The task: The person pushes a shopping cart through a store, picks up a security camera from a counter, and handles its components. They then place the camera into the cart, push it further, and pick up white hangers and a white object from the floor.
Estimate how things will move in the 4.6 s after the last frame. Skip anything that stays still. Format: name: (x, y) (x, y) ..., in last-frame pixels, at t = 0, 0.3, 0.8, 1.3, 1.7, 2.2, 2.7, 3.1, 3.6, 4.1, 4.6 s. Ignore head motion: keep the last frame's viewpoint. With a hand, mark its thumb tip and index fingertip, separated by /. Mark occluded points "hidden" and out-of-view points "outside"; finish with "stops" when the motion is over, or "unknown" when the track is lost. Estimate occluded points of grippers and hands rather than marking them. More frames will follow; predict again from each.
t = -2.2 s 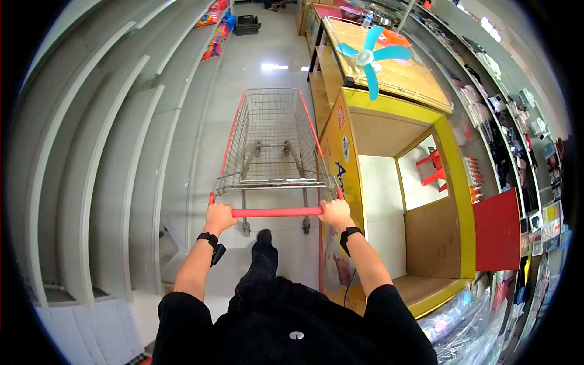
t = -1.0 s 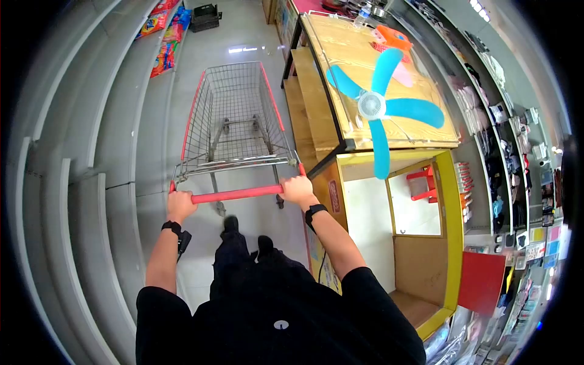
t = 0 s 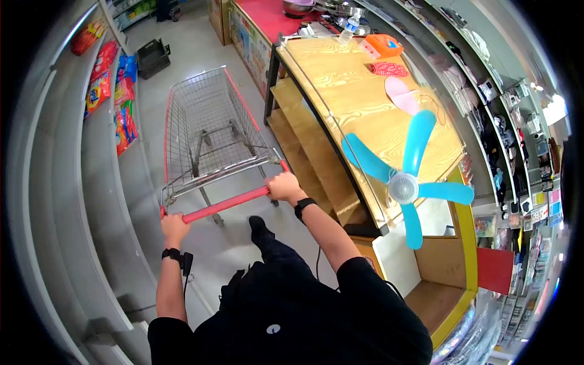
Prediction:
wire shopping cart with red handle: (212, 141) (200, 108) (183, 69) (177, 51) (174, 38) (172, 30) (174, 19) (176, 26) (202, 5) outside outside
white security camera with mount and cable: (315, 29) (315, 29) (315, 29) (315, 29) (315, 29) (315, 29) (315, 29) (315, 29) (315, 29) (309, 30) (300, 7)
left hand: (187, 221)/(182, 220) (170, 182)/(166, 182) (151, 132)/(147, 131) (142, 96)/(139, 96) (140, 77)/(137, 77) (139, 63)/(136, 63) (138, 52)/(136, 52) (141, 47)/(141, 45) (197, 8)/(197, 3) (241, 3)/(244, 1) outside
right hand: (270, 192)/(274, 188) (247, 151)/(252, 148) (218, 100)/(221, 99) (198, 73)/(201, 72) (191, 52)/(193, 53) (184, 41)/(186, 42) (185, 18)/(185, 17) (247, 19)/(249, 21) (294, 35)/(300, 41) (296, 34)/(296, 36) (289, 15)/(290, 16)

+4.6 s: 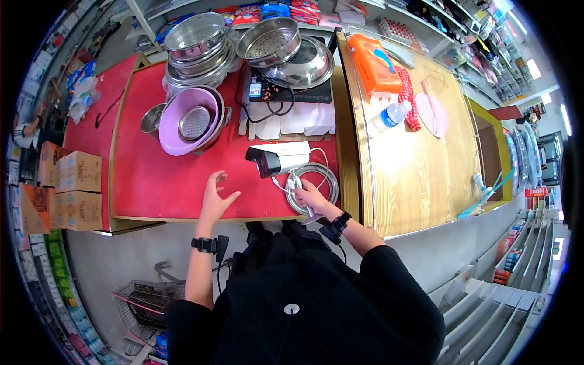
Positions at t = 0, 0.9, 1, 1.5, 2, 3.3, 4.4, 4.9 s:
white security camera with mount and cable: (279, 159) (262, 172) (258, 174) (259, 180) (190, 181) (158, 209) (143, 229) (157, 206)
left hand: (237, 194)/(223, 172) (255, 203)/(227, 161) (254, 201)/(232, 162) (250, 205)/(236, 170) (197, 207)/(162, 178) (135, 241)/(142, 214) (122, 256)/(126, 234) (129, 235)/(132, 216)
right hand: (294, 191)/(294, 188) (286, 207)/(280, 197) (282, 208)/(277, 201) (270, 212)/(264, 206) (290, 206)/(290, 200) (263, 224)/(261, 216) (294, 170)/(288, 167) (311, 173)/(301, 174)

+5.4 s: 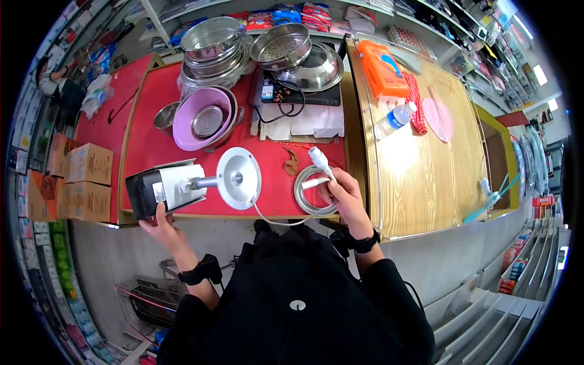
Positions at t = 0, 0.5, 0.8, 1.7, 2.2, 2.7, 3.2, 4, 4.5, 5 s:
white security camera with mount and cable: (168, 189) (182, 190) (210, 193) (192, 195) (186, 181) (190, 172) (176, 177) (193, 188) (197, 182) (215, 191)
left hand: (158, 203)/(145, 204) (199, 201)/(162, 199) (227, 208)/(192, 192) (184, 205)/(181, 198) (177, 183)/(169, 192) (167, 182)/(177, 179) (177, 179)/(162, 187) (176, 208)/(166, 188) (202, 190)/(178, 188) (221, 208)/(190, 192)
right hand: (330, 182)/(319, 181) (340, 220)/(332, 213) (366, 184)/(353, 173) (338, 126)/(339, 126) (280, 262)/(287, 253) (268, 235)/(280, 235) (265, 280)/(271, 270) (270, 144)/(272, 144) (248, 256)/(240, 244) (254, 175)/(256, 171)

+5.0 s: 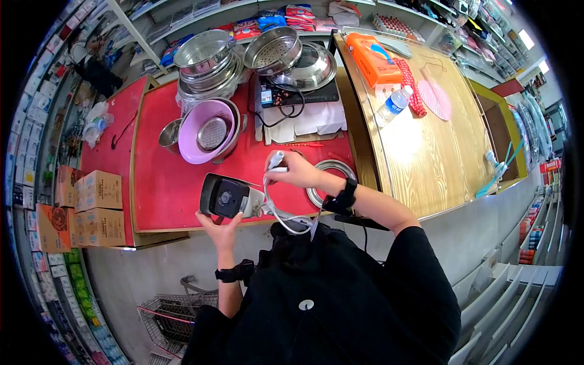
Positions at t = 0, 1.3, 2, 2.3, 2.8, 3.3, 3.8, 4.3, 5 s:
white security camera with mount and cable: (231, 197) (226, 189) (324, 204) (334, 204) (350, 169) (357, 164) (357, 162) (341, 158) (344, 160)
left hand: (239, 213)/(206, 202) (245, 200)/(209, 199) (319, 217)/(335, 200) (328, 212)/(343, 181) (352, 185)/(350, 156) (355, 181)/(348, 153) (355, 183)/(341, 153) (351, 185)/(323, 159) (356, 187)/(331, 167)
right hand: (268, 176)/(268, 171) (283, 184)/(272, 190) (340, 183)/(331, 184) (342, 180)/(336, 185) (346, 182)/(339, 182) (358, 189)/(354, 187) (363, 171)/(364, 172) (349, 157)/(351, 160) (344, 163)/(352, 157)

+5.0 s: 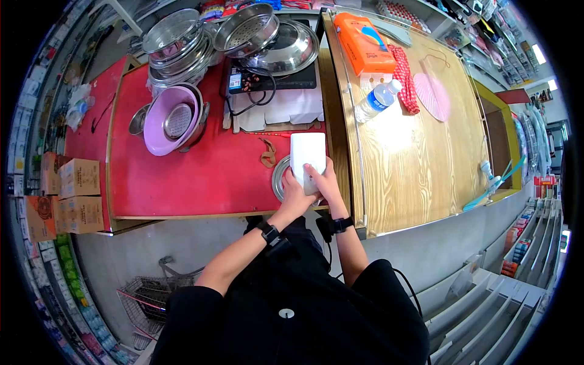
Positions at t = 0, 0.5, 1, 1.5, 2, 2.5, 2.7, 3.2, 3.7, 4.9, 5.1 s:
white security camera with mount and cable: (308, 161) (307, 164) (305, 169) (305, 167) (305, 168) (306, 170) (306, 170) (310, 175) (310, 175) (306, 170) (307, 170)
red fishing float with striped tip: (280, 134) (280, 134) (280, 134) (284, 135) (278, 139) (268, 144) (279, 153) (306, 168) (323, 177) (365, 185) (363, 186)
left hand: (319, 193)/(293, 168) (311, 192)/(288, 172) (268, 161)/(265, 154) (273, 140)/(273, 131) (273, 147)/(271, 143) (260, 162)/(259, 160) (266, 169)/(265, 166) (274, 181)/(273, 176) (266, 175)/(261, 179) (302, 184)/(283, 160) (303, 185)/(283, 160)
right hand: (307, 166)/(320, 156) (306, 170)/(319, 161) (303, 172)/(320, 161) (304, 171)/(320, 159) (304, 171)/(321, 158) (304, 172)/(322, 161) (311, 168)/(334, 155) (340, 166)/(336, 164) (359, 181)/(356, 181) (373, 202)/(375, 204) (369, 205)/(371, 205)

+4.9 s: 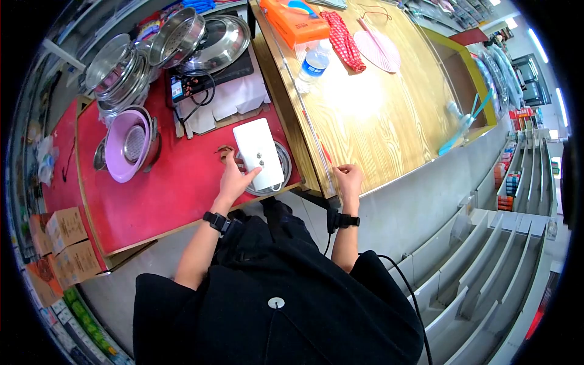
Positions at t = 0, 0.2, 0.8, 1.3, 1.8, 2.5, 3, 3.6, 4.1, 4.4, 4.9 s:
wire shopping cart with red handle: (138, 319) (138, 319) (138, 319) (138, 319) (138, 319) (138, 319) outside outside (160, 361) (148, 355) (125, 348)
red fishing float with striped tip: (326, 153) (324, 155) (322, 161) (320, 142) (320, 142) (320, 142) hidden hidden hidden hidden hidden
left hand: (258, 169)/(234, 151) (259, 169)/(234, 151) (258, 168)/(238, 153) (259, 168)/(243, 153) (242, 183)/(231, 177) (215, 346)/(209, 348) outside outside outside outside (164, 363)/(165, 363)
right hand: (336, 168)/(340, 169) (333, 172)/(335, 172) (332, 174)/(335, 172) (339, 166)/(343, 166) (312, 156)/(316, 149) (224, 321)/(216, 320) (227, 358)/(217, 364) (208, 349)/(205, 345) (172, 340)/(168, 335) (153, 332)/(150, 328) (131, 330)/(128, 327)

